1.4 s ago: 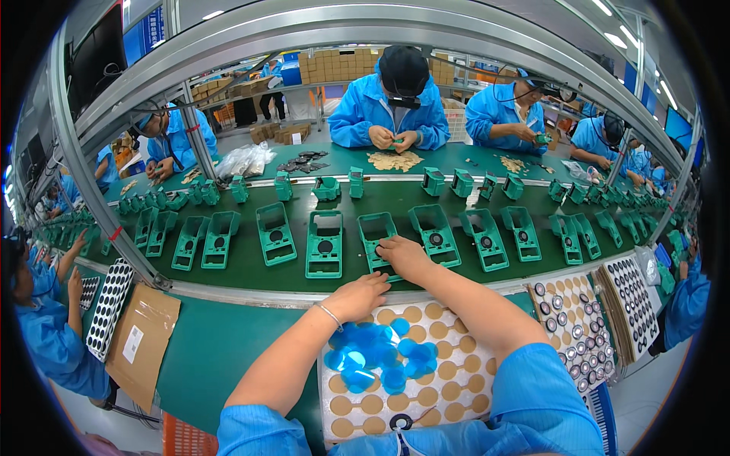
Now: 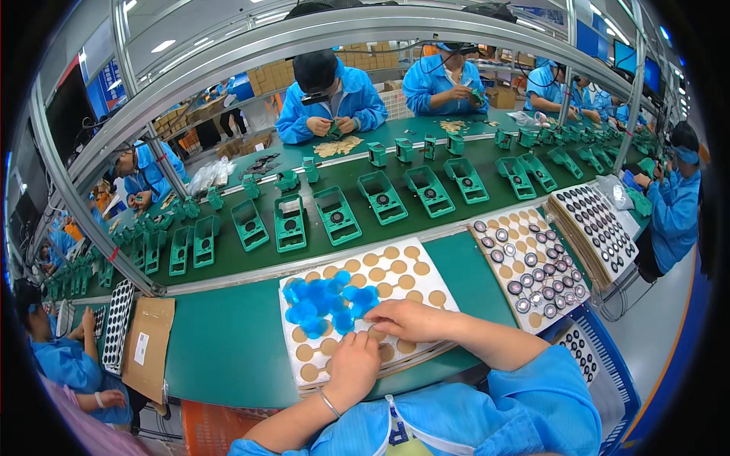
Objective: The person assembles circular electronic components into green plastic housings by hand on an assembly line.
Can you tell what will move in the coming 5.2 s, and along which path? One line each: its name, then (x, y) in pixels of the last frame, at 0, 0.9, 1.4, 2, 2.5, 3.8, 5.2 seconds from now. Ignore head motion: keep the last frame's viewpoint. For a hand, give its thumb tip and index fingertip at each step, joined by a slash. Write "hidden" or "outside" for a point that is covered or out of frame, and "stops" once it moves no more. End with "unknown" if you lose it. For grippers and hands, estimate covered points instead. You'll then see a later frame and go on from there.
round black speaker component: hidden (368, 318) (367, 323) (371, 266) (313, 220) hidden (325, 218)
left hand: (376, 352)/(373, 345) (348, 325)/(352, 319) (349, 324)/(353, 325) (321, 297)/(314, 294) (323, 259)/(313, 245) (331, 258)/(325, 244) (270, 324)/(276, 326)
right hand: (376, 328)/(368, 318) (374, 330)/(356, 307) (373, 332)/(356, 310) (371, 261)/(361, 256) (314, 220)/(313, 214) (328, 232)/(316, 214) (439, 295)/(442, 271)

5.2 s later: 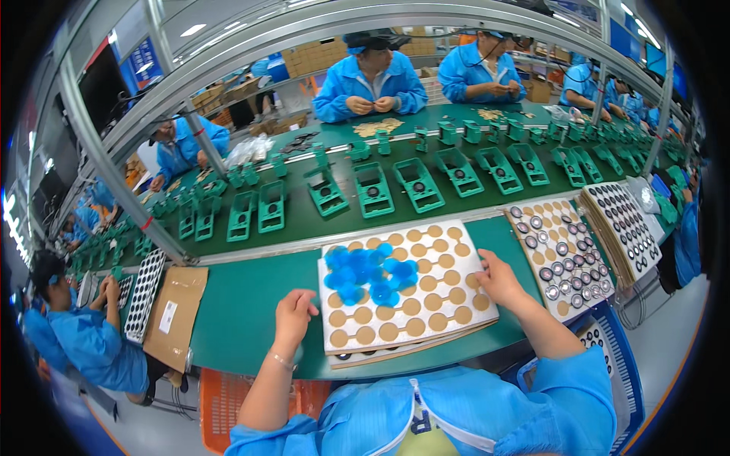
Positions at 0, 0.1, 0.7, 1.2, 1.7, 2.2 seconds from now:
white foam tray with blue films: (405, 285) (404, 284) (341, 292) (207, 410) (218, 438) (253, 407)
left hand: (310, 296)/(316, 298) (312, 290)/(317, 293) (251, 337)/(250, 324) outside/(161, 450) outside (212, 427)/(206, 419)
right hand: (476, 276)/(480, 253) (477, 274)/(482, 251) (427, 273)/(428, 244) (247, 351)/(236, 328) (264, 360)/(247, 336) (272, 380)/(250, 348)

